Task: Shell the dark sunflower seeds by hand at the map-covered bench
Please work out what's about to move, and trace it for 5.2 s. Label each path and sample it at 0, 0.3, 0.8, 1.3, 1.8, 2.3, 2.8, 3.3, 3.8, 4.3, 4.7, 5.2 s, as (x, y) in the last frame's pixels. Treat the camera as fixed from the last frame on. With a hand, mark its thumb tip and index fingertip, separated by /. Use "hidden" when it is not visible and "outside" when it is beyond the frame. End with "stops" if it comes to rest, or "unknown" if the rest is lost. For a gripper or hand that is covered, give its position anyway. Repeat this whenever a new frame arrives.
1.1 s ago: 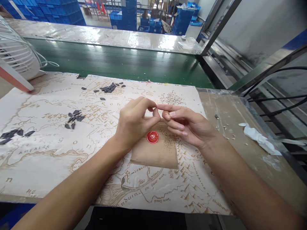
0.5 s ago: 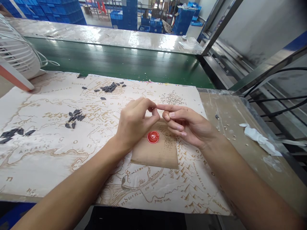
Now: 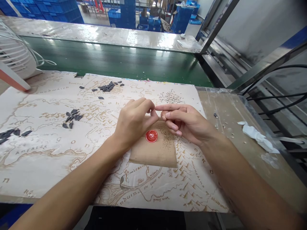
left hand: (150, 109)/(153, 115) (149, 105)/(151, 110) (151, 109)/(154, 111) (150, 107)/(154, 110) (147, 107)/(150, 111) (159, 111)/(163, 110) (156, 114)/(157, 114) (147, 107)/(148, 108) (97, 100)/(99, 97) (106, 102)/(107, 101) (108, 103)/(109, 103) (100, 102)/(105, 101)
right hand: (162, 116)/(155, 108) (167, 112)/(158, 105) (163, 115)/(155, 108) (164, 115)/(155, 106) (164, 117)/(154, 108) (163, 106)/(165, 99) (159, 110)/(163, 102) (158, 112)/(167, 104) (159, 130)/(160, 126) (159, 133)/(159, 135) (159, 135)/(158, 135) (165, 124)/(164, 119)

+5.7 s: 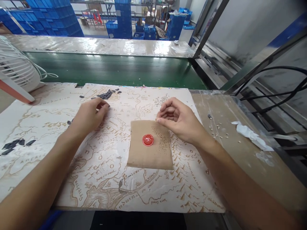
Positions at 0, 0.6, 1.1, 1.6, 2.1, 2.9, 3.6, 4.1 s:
left hand: (110, 106)/(111, 109) (150, 115)/(148, 115) (152, 116)/(146, 115) (152, 118)/(146, 116) (148, 116)/(145, 116) (149, 116)/(148, 115) (149, 117)/(147, 117) (143, 117)/(141, 117)
right hand: (155, 121)/(162, 112) (152, 113)/(163, 107) (151, 115)/(162, 108) (150, 117)/(160, 110) (148, 116)/(160, 111) (150, 115)/(159, 108) (149, 116)/(158, 112) (175, 100)/(173, 100)

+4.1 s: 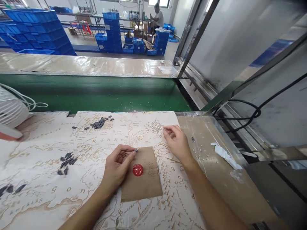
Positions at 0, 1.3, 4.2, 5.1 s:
dark sunflower seed: (136, 150) hidden (78, 167) (78, 167)
left hand: (135, 152)/(133, 151) (87, 165)/(89, 162) (139, 195)/(146, 194) (130, 196)/(133, 200)
right hand: (163, 131)/(161, 129) (155, 140)/(156, 138) (143, 195)/(154, 188) (129, 191)/(139, 185)

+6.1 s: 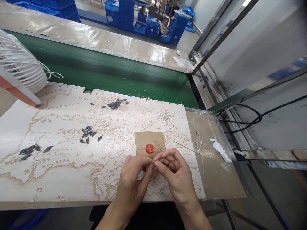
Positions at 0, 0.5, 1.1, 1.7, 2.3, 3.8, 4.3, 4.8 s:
dark sunflower seed: hidden hidden hidden hidden (143, 152) (160, 157) (159, 156) (154, 158)
left hand: (151, 164)/(156, 167) (123, 129)/(124, 123) (116, 113)/(116, 110) (134, 138)/(133, 137) (146, 150)/(142, 151) (161, 155)/(158, 157) (161, 156)/(159, 156) (154, 156)/(152, 157)
right hand: (154, 160)/(161, 160) (158, 150)/(160, 151) (157, 152)/(156, 156) (165, 153)/(166, 155) (166, 152)/(175, 153) (163, 155)/(173, 152) (162, 155)/(172, 153) (179, 150)/(182, 146)

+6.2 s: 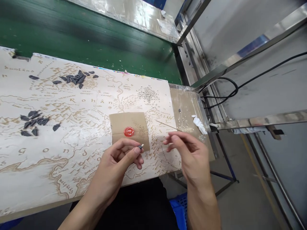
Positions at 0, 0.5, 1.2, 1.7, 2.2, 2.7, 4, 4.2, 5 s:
dark sunflower seed: (141, 147) (144, 150) (145, 154) (146, 155) (77, 131) hidden (52, 134) stops
left hand: (143, 146)/(141, 148) (146, 150)/(145, 152) (145, 153)/(144, 156) (146, 154)/(144, 157) (75, 133)/(73, 131) unknown
right hand: (172, 136)/(170, 135) (144, 147)/(144, 149) (144, 151)/(143, 152) (145, 153)/(144, 155) (164, 130)/(164, 124) (168, 130)/(160, 118) (143, 104)/(142, 103) (141, 104)/(139, 106) (143, 108)/(141, 111)

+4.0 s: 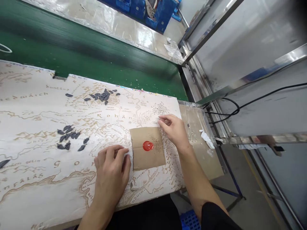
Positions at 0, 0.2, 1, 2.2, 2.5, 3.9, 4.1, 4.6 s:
left hand: (124, 156)/(128, 153) (124, 156)/(128, 153) (127, 155)/(129, 151) (165, 142)/(163, 143) (163, 143)/(162, 145) (130, 114)/(128, 111) (122, 111)/(122, 106) (121, 113)/(124, 114)
right hand: (159, 120)/(158, 119) (156, 119)/(154, 121) (158, 123)/(157, 126) (165, 148)/(166, 142) (164, 148)/(166, 145) (160, 144)/(162, 148) (162, 142)/(164, 146) (161, 146)/(162, 150)

